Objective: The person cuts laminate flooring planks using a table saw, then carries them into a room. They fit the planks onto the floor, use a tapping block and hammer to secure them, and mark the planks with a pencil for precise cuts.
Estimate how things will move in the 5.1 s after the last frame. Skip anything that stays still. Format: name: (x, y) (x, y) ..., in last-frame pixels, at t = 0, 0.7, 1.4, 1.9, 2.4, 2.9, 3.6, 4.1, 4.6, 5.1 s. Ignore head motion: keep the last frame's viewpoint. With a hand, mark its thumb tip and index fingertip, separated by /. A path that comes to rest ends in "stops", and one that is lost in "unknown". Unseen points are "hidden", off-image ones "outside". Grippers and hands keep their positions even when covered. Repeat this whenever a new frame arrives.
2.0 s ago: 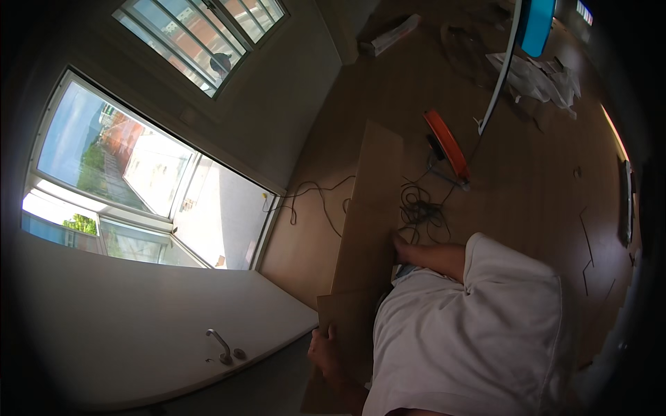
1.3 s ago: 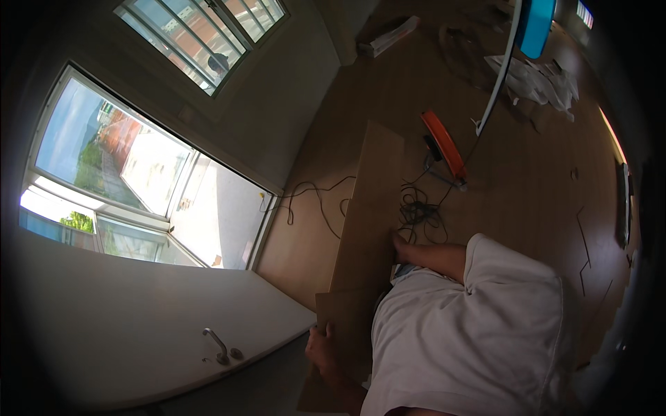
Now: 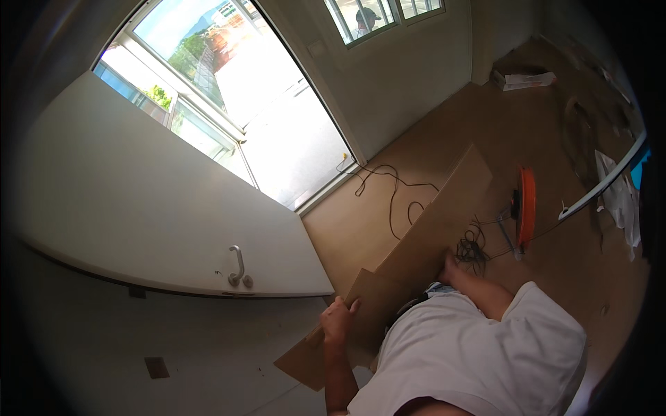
stack of long laminate planks: (395, 279) (398, 267) (404, 248) (402, 260) (397, 241) (374, 207) (359, 188) (367, 179) (374, 176) (376, 176)
left hand: (360, 301)/(343, 307) (369, 291)/(352, 301) (370, 295)/(350, 308) (374, 281)/(354, 295) (377, 233)/(358, 241) (352, 194)/(336, 202) (335, 176)/(324, 184) (344, 166)/(332, 171) (352, 163)/(339, 170) (354, 165)/(342, 173)
right hand: (446, 246)/(427, 250) (445, 231)/(424, 241) (429, 226)/(417, 239) (433, 223)/(418, 237) (453, 212)/(437, 222) (436, 194)/(422, 201) (419, 177)/(406, 183) (424, 168)/(408, 175) (429, 163)/(413, 171) (428, 161)/(412, 171)

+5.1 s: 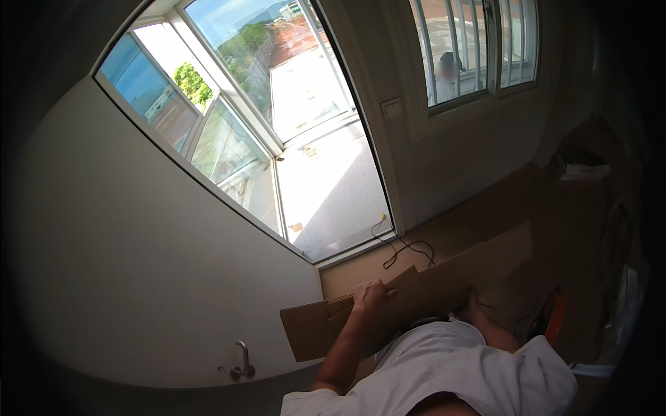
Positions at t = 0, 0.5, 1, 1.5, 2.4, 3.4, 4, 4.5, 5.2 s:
stack of long laminate planks: (414, 294) (414, 299) (416, 303) (422, 306) (387, 336) (317, 256) (303, 202) (288, 181) (287, 149)
left hand: (397, 292)/(380, 292) (397, 297)/(379, 297) (397, 301)/(379, 300) (395, 303)/(379, 301) (351, 361)/(331, 373) (287, 274)/(272, 287) (276, 205)/(265, 213) (271, 163)/(262, 169) (272, 128)/(266, 133)
right hand: (474, 283)/(453, 286) (473, 287)/(453, 290) (473, 292)/(454, 295) (469, 294)/(452, 297) (420, 318)/(414, 329) (341, 258)/(336, 268) (327, 203)/(322, 212) (317, 171)/(312, 181) (311, 141)/(307, 153)

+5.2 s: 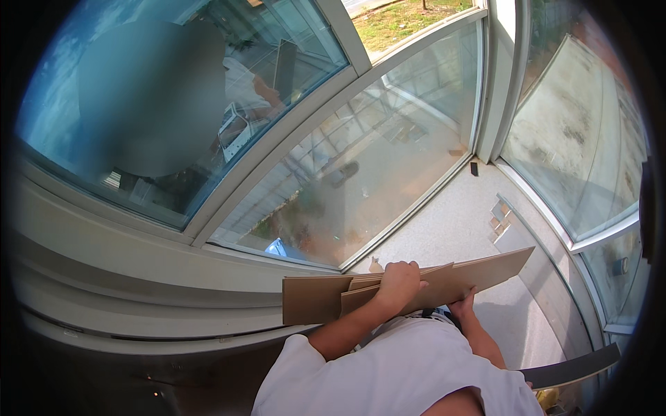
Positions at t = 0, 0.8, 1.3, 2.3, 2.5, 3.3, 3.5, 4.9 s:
stack of long laminate planks: (421, 288) (589, 267) (586, 346) hidden hidden (565, 396) (564, 393) outside
left hand: (426, 284)/(409, 275) (520, 215)/(511, 194) (563, 263)/(566, 240) (587, 355)/(584, 343) (587, 364)/(584, 350) (546, 346)/(544, 337) (547, 340)/(544, 331) (556, 343)/(556, 341)
right hand: (476, 285)/(456, 282) (525, 289)/(514, 280) (525, 321)/(517, 309) (567, 384)/(564, 382) (567, 387)/(566, 384) (548, 376)/(544, 374) (548, 372)/(544, 372) outside

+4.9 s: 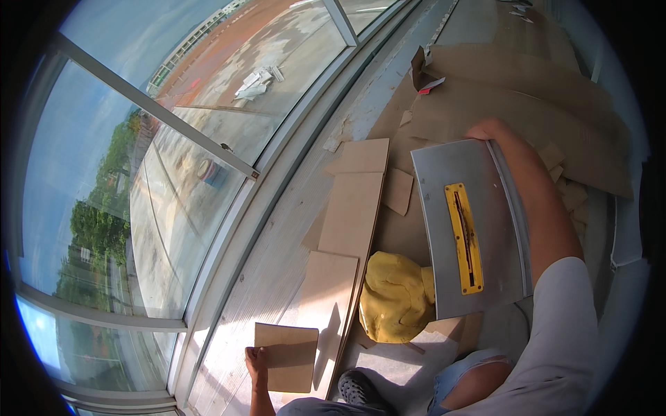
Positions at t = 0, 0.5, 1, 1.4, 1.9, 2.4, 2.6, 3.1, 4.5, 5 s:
short laminate plank: (286, 357) (331, 205) (500, 157) (471, 159) (471, 167) (471, 171) (472, 177) (479, 199) (502, 249) (538, 269)
small laminate offcut: hidden hidden hidden hidden hidden hidden hidden hidden (444, 273) (448, 307)
left hand: (262, 347)/(258, 351) (296, 173)/(286, 172) (420, 94)/(389, 84) (428, 156)/(401, 151) (426, 168)/(409, 162) (424, 174)/(408, 174) (425, 181)/(410, 181) (429, 205)/(415, 206) (441, 284)/(420, 270) unknown
right hand: (463, 144)/(467, 144) (479, 161)/(453, 142) (544, 153)/(537, 143) (513, 153)/(519, 150) (512, 163)/(522, 162) (512, 167)/(522, 167) (514, 172)/(524, 172) (522, 196)/(530, 194) (535, 258)/(543, 253) (562, 286)/(558, 286)

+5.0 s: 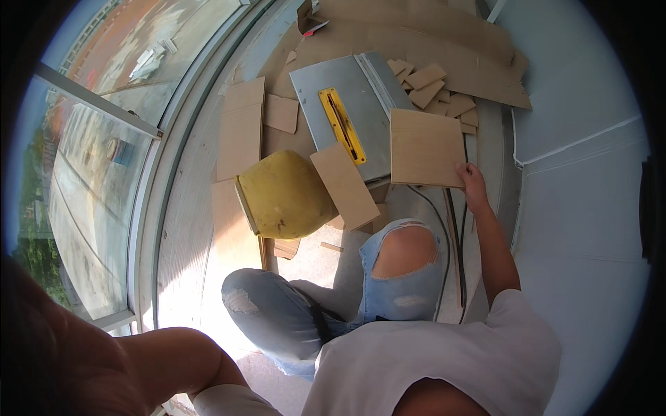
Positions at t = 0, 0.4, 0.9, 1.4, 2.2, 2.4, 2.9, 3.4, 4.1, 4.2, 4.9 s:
short laminate plank: (427, 149) (428, 150) (426, 147) (473, 178) (449, 222) (444, 214) stops
medium-length laminate plank: (233, 229) (233, 229) (233, 229) (233, 229) (229, 237) (220, 242) (180, 181) (356, 79) (372, 65) (369, 68) (374, 72)
small laminate offcut: (344, 186) (344, 186) (344, 186) (344, 186) (344, 186) (344, 186) (444, 115) hidden hidden hidden hidden
right hand: (458, 162)/(455, 165) (457, 168)/(454, 171) (458, 168)/(453, 168) (483, 208)/(477, 203) (455, 229)/(457, 231) (396, 201)/(388, 202) (461, 143)/(465, 139) (438, 75)/(431, 65) (408, 67)/(407, 66) (407, 69)/(404, 67) (416, 75)/(413, 74)

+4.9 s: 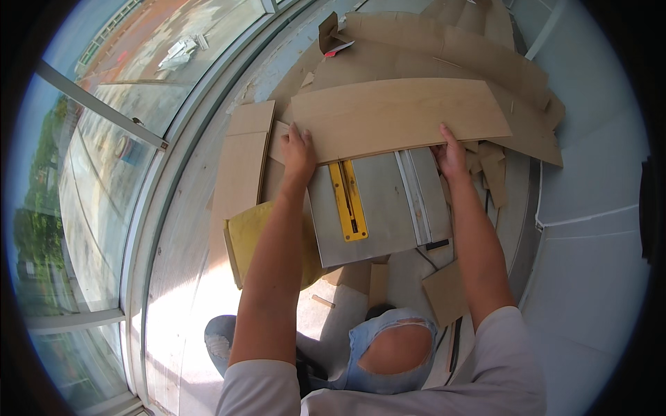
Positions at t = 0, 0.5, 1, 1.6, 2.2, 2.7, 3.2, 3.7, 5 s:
stack of long laminate planks: (237, 187) (237, 187) (237, 187) (237, 187) (237, 187) (237, 187) (237, 187) (246, 241) (218, 211)
medium-length laminate plank: (395, 114) (408, 133) (416, 158) (422, 189) (447, 201) (490, 287) (466, 300) hidden (455, 320)
small laminate offcut: hidden hidden hidden hidden (334, 202) (325, 191) (437, 159) hidden hidden
left hand: (307, 133)/(293, 123) (310, 151)/(296, 139) (315, 175)/(301, 161) (322, 203)/(305, 187) (325, 223)/(308, 206) (306, 229)/(311, 217) (191, 252)/(188, 241) (250, 341)/(227, 337) (177, 321)/(187, 324)
right hand: (444, 125)/(440, 121) (451, 144)/(446, 138) (457, 165)/(453, 158) (464, 191)/(463, 181) (477, 212)/(472, 200) (514, 288)/(510, 276) (478, 306)/(479, 302) (491, 281)/(490, 279) (459, 235)/(459, 228)

